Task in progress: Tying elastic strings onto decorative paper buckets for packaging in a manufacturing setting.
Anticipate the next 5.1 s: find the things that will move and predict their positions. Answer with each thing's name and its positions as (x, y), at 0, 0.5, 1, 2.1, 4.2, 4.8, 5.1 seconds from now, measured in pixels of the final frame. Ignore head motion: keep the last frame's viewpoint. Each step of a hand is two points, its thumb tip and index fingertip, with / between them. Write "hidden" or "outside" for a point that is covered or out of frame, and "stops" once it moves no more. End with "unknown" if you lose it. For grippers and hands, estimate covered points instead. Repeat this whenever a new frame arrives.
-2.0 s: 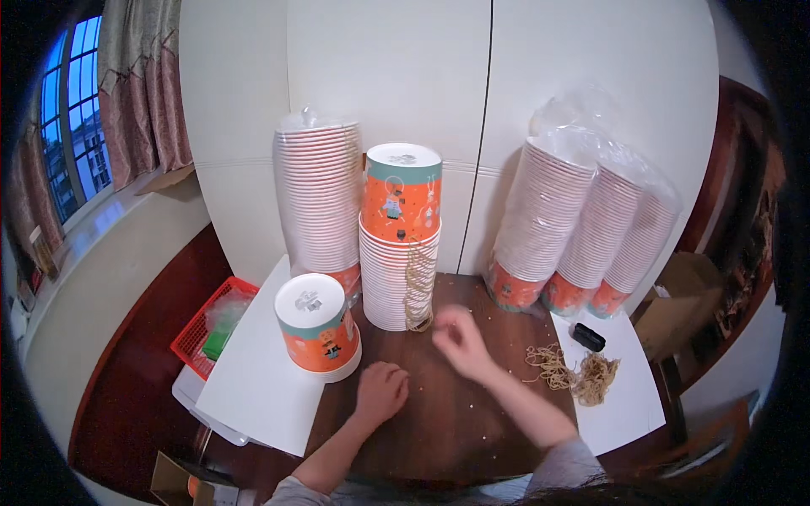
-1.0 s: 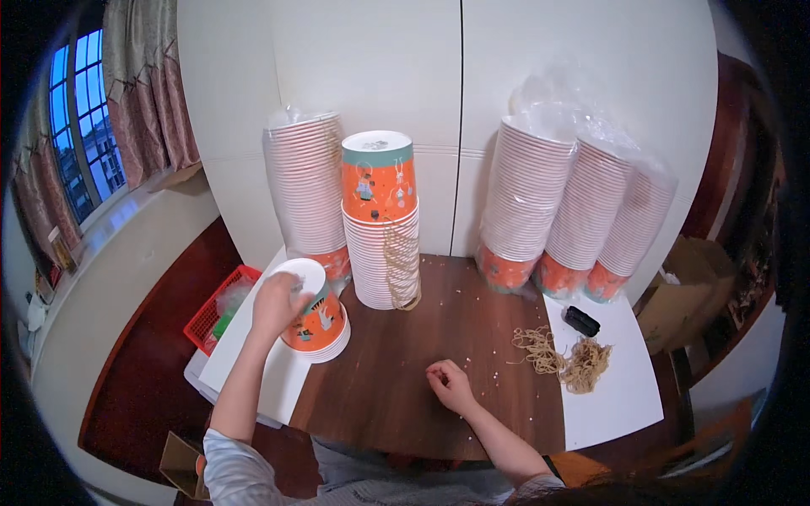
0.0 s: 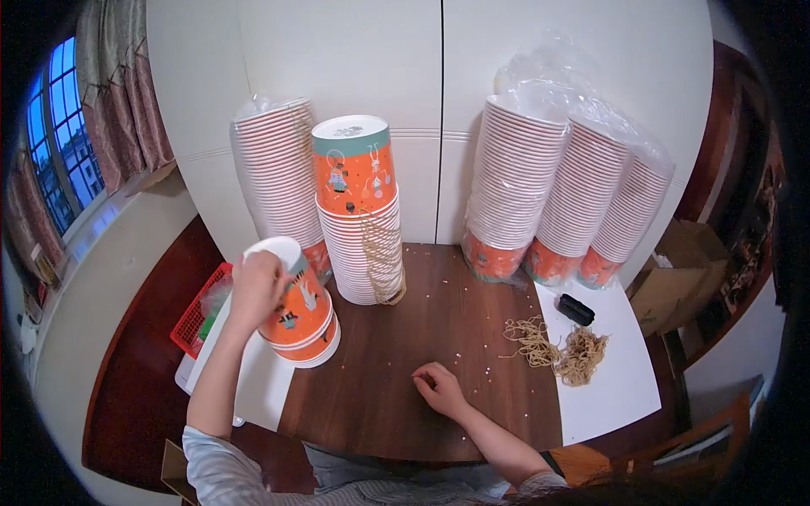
orange paper bucket: (290, 292) (270, 273) (235, 260) (447, 318) (418, 325) (426, 328) (416, 299)
orange paper bucket: (305, 342) (309, 333) (309, 307) (299, 310) stops
left hand: (286, 274)/(269, 273) (266, 288)/(247, 288) (194, 274)/(183, 282) (390, 313)/(395, 308) (416, 350)/(434, 350) (425, 353)/(440, 354) (407, 347)/(411, 337)
right hand: (417, 379)/(417, 374) (343, 328)/(332, 320) (333, 309)/(327, 313) (470, 338)/(473, 326) (436, 369)/(431, 359) (436, 371)/(428, 362) (452, 356)/(452, 356)

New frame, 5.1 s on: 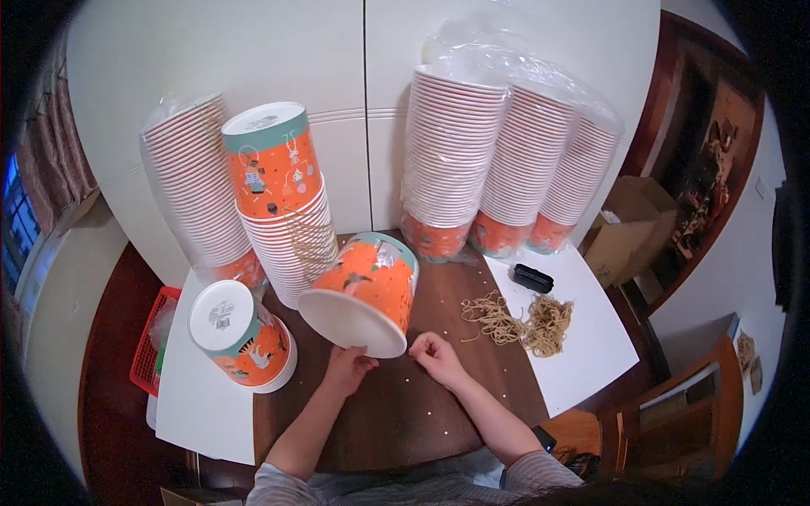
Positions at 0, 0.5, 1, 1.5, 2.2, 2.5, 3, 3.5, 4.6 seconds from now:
orange paper bucket: (362, 295) (398, 301) (415, 304) (424, 311) (380, 328) (371, 325) (328, 327) (347, 328) (345, 332)
tan elastic string: hidden hidden hidden hidden (442, 324) (437, 332) (467, 336) (463, 330) (461, 332)
left hand: (363, 348)/(365, 336) (353, 321)/(354, 312) (373, 318)/(370, 309) (376, 325)/(367, 324) (334, 312)/(331, 300) (349, 315)/(336, 297) (371, 338)/(360, 306) (374, 340)/(369, 317) (370, 340)/(380, 328)
right hand: (412, 349)/(413, 348) (470, 342)/(468, 337) (441, 375)/(441, 373) (399, 318)/(397, 316) (438, 299)/(436, 302) (420, 308)/(418, 310) (393, 323)/(390, 319) (389, 322)/(387, 311) (387, 327)/(389, 316)

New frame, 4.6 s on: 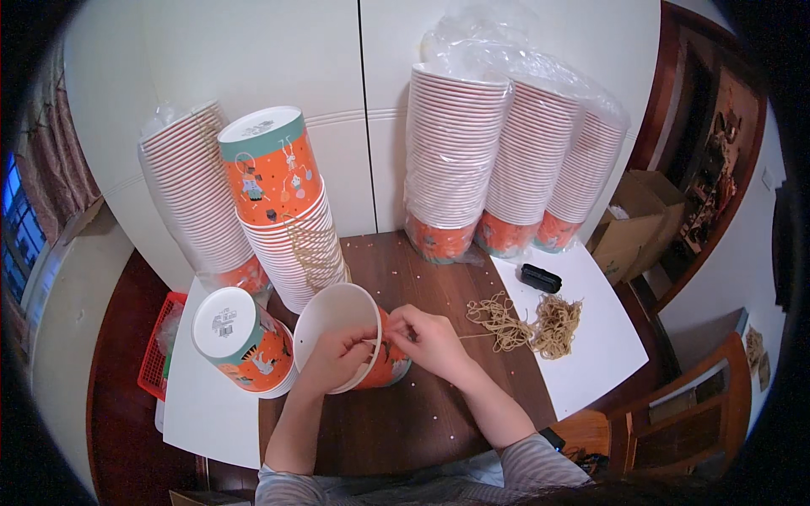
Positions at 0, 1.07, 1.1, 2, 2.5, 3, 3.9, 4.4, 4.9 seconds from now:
orange paper bucket: (348, 338) (353, 339) (354, 338) (366, 340) stops
tan elastic string: (466, 336) (402, 346) (403, 346) (437, 364) (438, 364) (413, 340) (407, 337) (424, 349) (419, 347)
left hand: (373, 345)/(383, 333) (372, 338)/(377, 343) (378, 339)/(384, 344) (420, 345)/(419, 344) (411, 344)/(412, 348) (408, 343)/(402, 342) (400, 328)/(388, 328) (400, 351)/(393, 347) (409, 352)/(401, 347)
right hand: (390, 332)/(392, 322) (411, 345)/(406, 337) (411, 347)/(406, 340) (434, 327)/(428, 325) (423, 343)/(414, 335) (425, 360)/(420, 354) (412, 345)/(414, 341) stops

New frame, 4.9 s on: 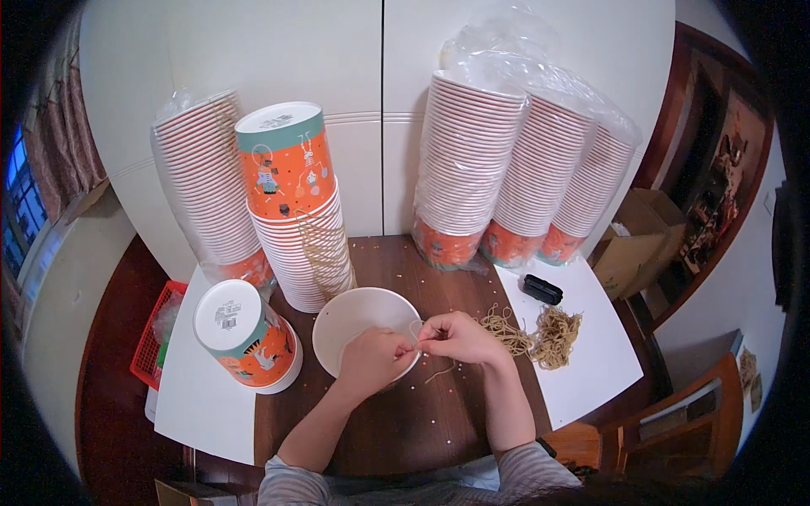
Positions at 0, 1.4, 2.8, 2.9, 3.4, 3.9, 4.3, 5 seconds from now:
tan elastic string: (423, 350) (431, 359) (432, 363) (432, 363) (445, 347) (418, 351) (425, 351) (436, 355)
right hand: (421, 347)/(420, 344) (423, 348)/(419, 343) (426, 347)/(425, 344) (426, 348)/(425, 345) (443, 332)/(441, 320) (423, 360)/(415, 346) (424, 350)/(423, 343) (427, 342)/(426, 337)

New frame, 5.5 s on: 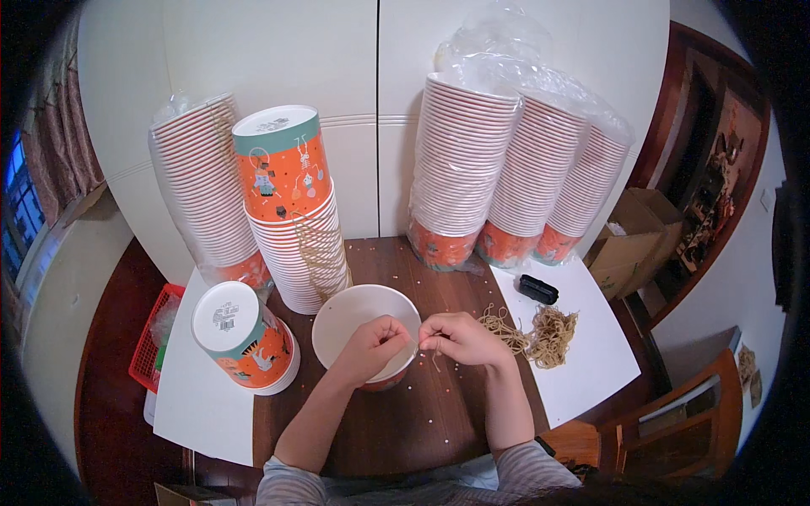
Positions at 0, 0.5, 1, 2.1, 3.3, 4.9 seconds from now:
orange paper bucket: (366, 336) (363, 335) (363, 337) (385, 350) stops
tan elastic string: (429, 354) (424, 359) (423, 360) (407, 416) (407, 435) (402, 362)
left hand: (406, 337)/(405, 340) (404, 337)/(402, 339) (403, 339)/(399, 335) (409, 432)/(407, 429) (402, 404)/(399, 402) (302, 394)/(301, 397)
right hand: (422, 344)/(423, 341) (420, 351)/(422, 347) (420, 350)/(423, 347) (410, 437)/(411, 432) (413, 461)/(408, 458) (426, 326)/(418, 324)

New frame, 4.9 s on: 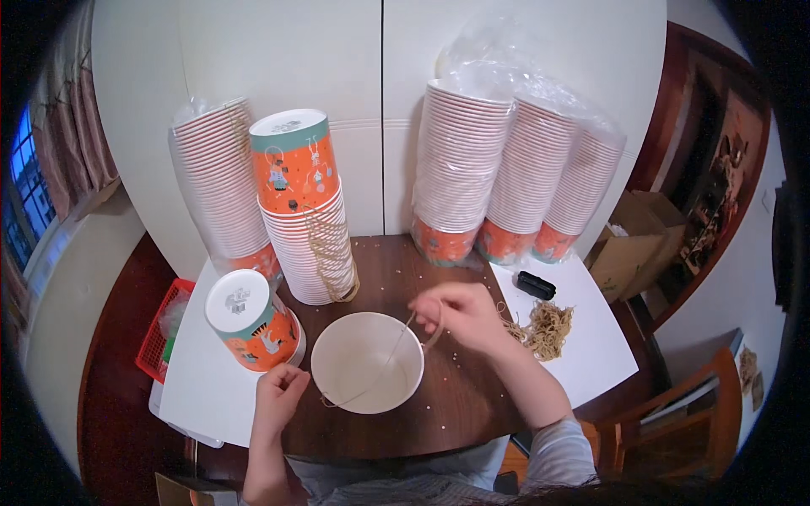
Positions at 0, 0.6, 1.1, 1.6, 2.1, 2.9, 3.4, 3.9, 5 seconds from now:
orange paper bucket: (367, 362) (367, 362) (376, 347) (384, 354) (419, 330) (413, 323) (414, 323) (414, 322) (375, 319)
tan elastic string: (397, 342) (399, 335) (402, 349) (432, 350) (422, 324) (418, 328) (420, 329) (419, 333) (413, 331)
left hand: (305, 376)/(304, 379) (354, 373)/(346, 366) (377, 307)/(376, 294) (387, 315)/(395, 309) (397, 333)/(405, 328) (399, 333)/(407, 329) (399, 334)/(408, 328) (398, 327)/(393, 327) (410, 336)/(413, 328)
right hand: (419, 308)/(413, 308) (470, 255)/(450, 254) (431, 290)/(422, 290) (428, 299)/(422, 298) (425, 322)/(422, 316) (425, 330)/(425, 323) (426, 333)/(425, 325) (424, 335)/(424, 326) (419, 334)/(418, 326)

